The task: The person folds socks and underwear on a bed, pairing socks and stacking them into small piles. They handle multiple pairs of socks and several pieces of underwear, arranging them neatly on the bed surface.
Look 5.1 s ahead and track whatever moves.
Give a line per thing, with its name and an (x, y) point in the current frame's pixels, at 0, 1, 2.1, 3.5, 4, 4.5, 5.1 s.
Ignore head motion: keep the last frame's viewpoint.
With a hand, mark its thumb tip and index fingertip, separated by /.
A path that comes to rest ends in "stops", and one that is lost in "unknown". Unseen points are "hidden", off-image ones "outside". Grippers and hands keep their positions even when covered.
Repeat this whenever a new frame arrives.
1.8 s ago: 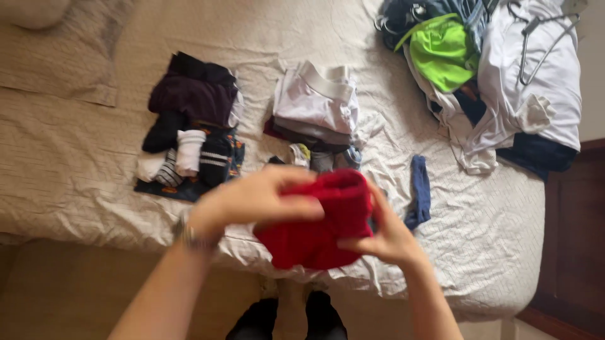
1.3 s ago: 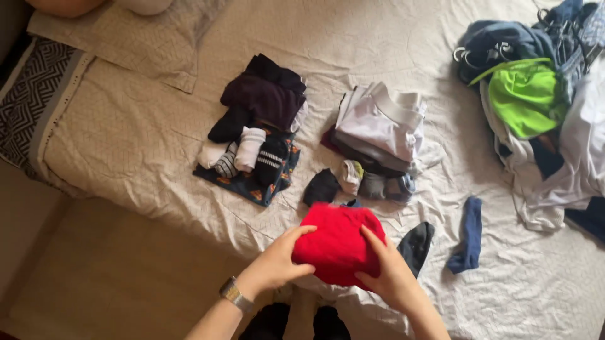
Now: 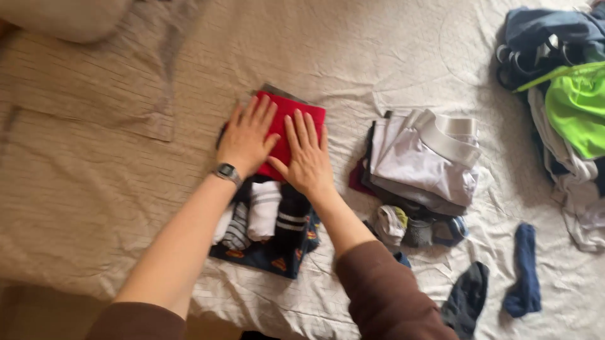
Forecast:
red boxer briefs: (286, 130) (262, 137) stops
white ankle sock: outside outside (507, 287) (453, 295) (472, 284) (445, 310) (444, 314)
white ankle sock: (476, 195) (476, 195) (476, 195) (476, 195) (453, 185) (561, 272) (447, 295)
left hand: (278, 134)/(275, 103) (420, 303)/(424, 282) (488, 282)/(493, 279) (443, 310)/(436, 300) (465, 308)/(456, 299) (470, 279)/(467, 272) outside
right hand: (269, 159)/(287, 119) (573, 254)/(596, 249) (552, 313)/(544, 321) (485, 279)/(485, 262) (446, 181)/(441, 174) (572, 269)/(571, 289) outside

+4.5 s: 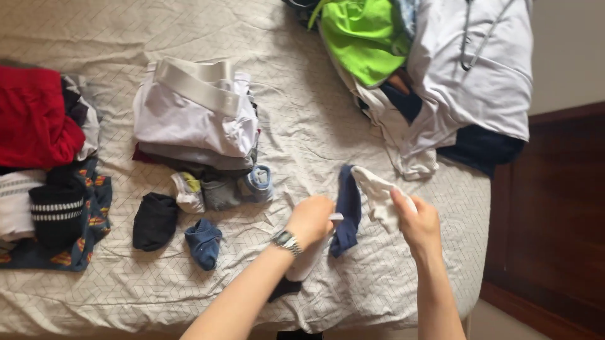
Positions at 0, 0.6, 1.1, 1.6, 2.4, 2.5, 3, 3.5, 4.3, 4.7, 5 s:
white ankle sock: (310, 255) (262, 269) (228, 282) (257, 335) (109, 297) (95, 296) (27, 150) (65, 178) (52, 154) (72, 153) (96, 149)
white ankle sock: (380, 196) (261, 240) (227, 271) (262, 330) (119, 292) (105, 291) (31, 149) (65, 178) (52, 154) (72, 153) (96, 149)
bunch of rolled socks (grey striped, cream, black): outside outside outside outside outside outside outside outside (13, 203) (18, 197) outside
bunch of rolled striped socks (white, black): (38, 209) (38, 209) (38, 209) (38, 209) (38, 209) (38, 209) (38, 209) (38, 209) (43, 197) (70, 187) (94, 190)
left hand: (328, 220)/(328, 214) (266, 294)/(273, 291) (243, 307)/(248, 298) (246, 294)/(253, 296) (102, 283)/(116, 290) (86, 275)/(88, 298) (84, 259)/(92, 249) (121, 338)/(130, 324) (49, 236)/(5, 160) (43, 217)/(13, 177) outside
right hand: (393, 191)/(396, 210) (268, 294)/(271, 311) (251, 312)/(248, 293) (275, 318)/(249, 306) (97, 304)/(101, 292) (90, 302)/(97, 277) (63, 181)/(28, 152) (176, 287)/(170, 272) (36, 237)/(28, 159) (74, 210)/(55, 171) (88, 192)/(87, 149)

